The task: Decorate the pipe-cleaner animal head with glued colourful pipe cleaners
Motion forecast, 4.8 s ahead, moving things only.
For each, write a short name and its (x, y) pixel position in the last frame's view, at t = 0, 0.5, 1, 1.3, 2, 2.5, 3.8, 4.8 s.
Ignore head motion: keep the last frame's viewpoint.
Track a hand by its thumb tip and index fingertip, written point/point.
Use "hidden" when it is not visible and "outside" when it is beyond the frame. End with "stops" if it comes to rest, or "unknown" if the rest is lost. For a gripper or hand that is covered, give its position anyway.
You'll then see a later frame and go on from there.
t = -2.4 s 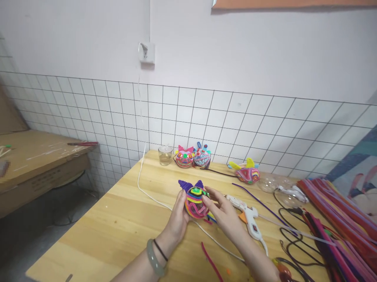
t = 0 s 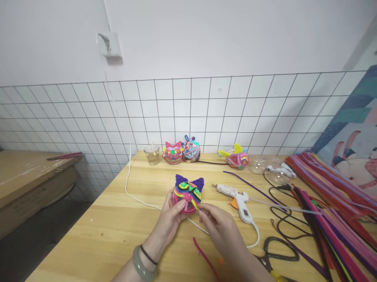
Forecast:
pipe-cleaner animal head with purple ears: (187, 197) (190, 197) (189, 198) (186, 197) (183, 197) (181, 204) (180, 204) (188, 200)
left hand: (186, 200)/(184, 189) (191, 206)/(186, 191) (194, 211)/(186, 192) (191, 206)/(181, 191) (185, 205)/(174, 190) (195, 217)/(168, 195) (192, 216)/(167, 195) (186, 198)/(185, 194)
right hand: (201, 212)/(195, 207) (203, 212)/(196, 209) (204, 213)/(196, 210) (200, 215)/(193, 214) (194, 212)/(194, 218) (195, 219)/(194, 220) (194, 217)/(193, 217) (200, 212)/(195, 212)

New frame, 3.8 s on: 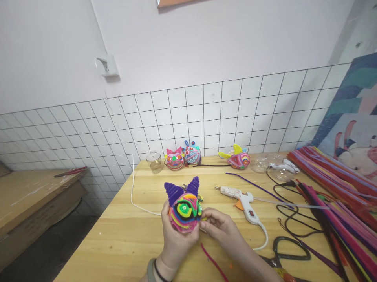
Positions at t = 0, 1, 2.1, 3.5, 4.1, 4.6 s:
pipe-cleaner animal head with purple ears: (184, 210) (192, 205) (186, 201) (179, 200) stops
white hot glue gun: (242, 197) (242, 197) (239, 197) (217, 211) (215, 216) (216, 215)
left hand: (197, 221)/(170, 201) (190, 204)/(189, 200) (194, 210)/(183, 195) (172, 196)/(173, 195) (172, 197)/(172, 195) (172, 197)/(171, 193)
right hand: (199, 222)/(198, 222) (204, 216)/(199, 217) (241, 206)/(249, 208) (214, 222)/(214, 229) (211, 227)/(211, 226) (215, 227)/(216, 226)

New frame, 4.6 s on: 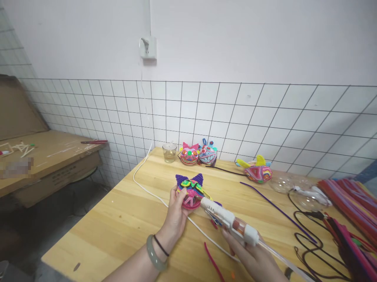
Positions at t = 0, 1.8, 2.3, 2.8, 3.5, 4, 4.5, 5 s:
pipe-cleaner animal head with purple ears: (190, 193) (190, 192) (189, 192) (189, 192) (182, 188) (188, 192) (201, 201) (204, 202)
white hot glue gun: (230, 219) (231, 220) (230, 218) (231, 217) (245, 206) (248, 209) stops
left hand: (186, 188)/(184, 185) (183, 187)/(185, 187) (181, 187)/(186, 187) (181, 187)/(186, 186) (174, 184)/(178, 182) (180, 187)/(185, 186) (195, 196)/(197, 196) (200, 199)/(202, 200)
right hand: (226, 231)/(225, 231) (225, 230)/(229, 243) (225, 228)/(225, 228) (225, 227)/(228, 241) (241, 208)/(250, 222) (223, 219)/(221, 227) (219, 219)/(212, 216) (218, 222)/(210, 215)

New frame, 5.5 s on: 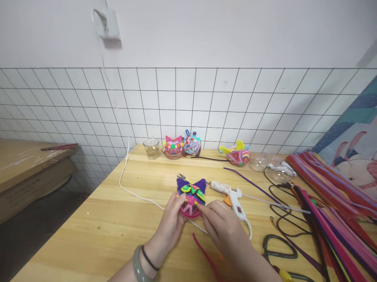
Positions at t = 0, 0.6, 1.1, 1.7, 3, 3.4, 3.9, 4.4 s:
pipe-cleaner animal head with purple ears: (191, 197) (190, 198) (190, 199) (190, 201) (191, 203) (192, 204) (196, 204) (192, 205)
left hand: (187, 194)/(189, 192) (194, 199)/(189, 193) (191, 198)/(190, 192) (190, 198)/(193, 195) (193, 199)/(194, 197) (194, 199)/(196, 197) (187, 195)/(196, 196) (194, 198)/(194, 196)

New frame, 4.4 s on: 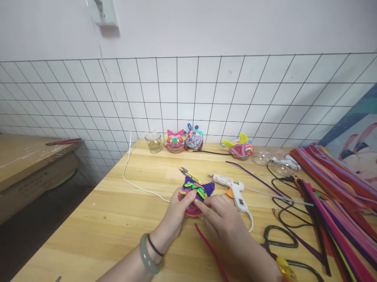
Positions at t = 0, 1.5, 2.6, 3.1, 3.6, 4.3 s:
pipe-cleaner animal head with purple ears: (194, 197) (182, 187) (152, 174) (162, 176) (165, 180) (181, 183)
large black scissors: (271, 248) (271, 248) (271, 248) (277, 252) (276, 243) (191, 205)
left hand: (196, 190)/(197, 188) (183, 181)/(184, 180) (152, 168)/(150, 168) (162, 171)/(163, 170) (158, 172)/(165, 171) (174, 181)/(186, 177)
right hand: (207, 212)/(193, 201) (228, 187)/(225, 186) unknown

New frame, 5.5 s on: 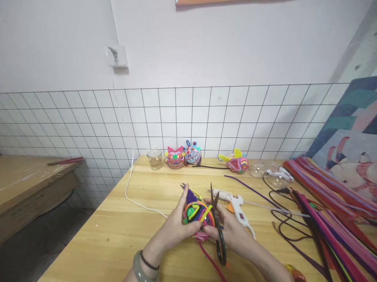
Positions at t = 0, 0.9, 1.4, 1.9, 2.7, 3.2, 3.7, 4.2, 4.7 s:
pipe-cleaner animal head with purple ears: (197, 215) (195, 213) (194, 215) (194, 215) (193, 210) (197, 214) (199, 216) (207, 209) (213, 200)
large black scissors: (219, 230) (215, 229) (215, 231) (214, 233) (247, 237) (282, 251) stops
left hand: (202, 222)/(187, 186) (200, 218)/(189, 188) (200, 215)/(190, 191) (200, 215)/(189, 192) (195, 209)/(186, 188) (198, 215)/(191, 189) (206, 224)/(196, 194) (179, 194)/(177, 184) (194, 203)/(195, 215)
right hand: (202, 228)/(202, 202) (212, 233)/(209, 215) (209, 229)/(211, 223) (208, 230)/(208, 225) (242, 233)/(238, 224) (275, 242)/(268, 238) (201, 216)/(197, 201) (216, 203)/(208, 199) (226, 196)/(215, 192)

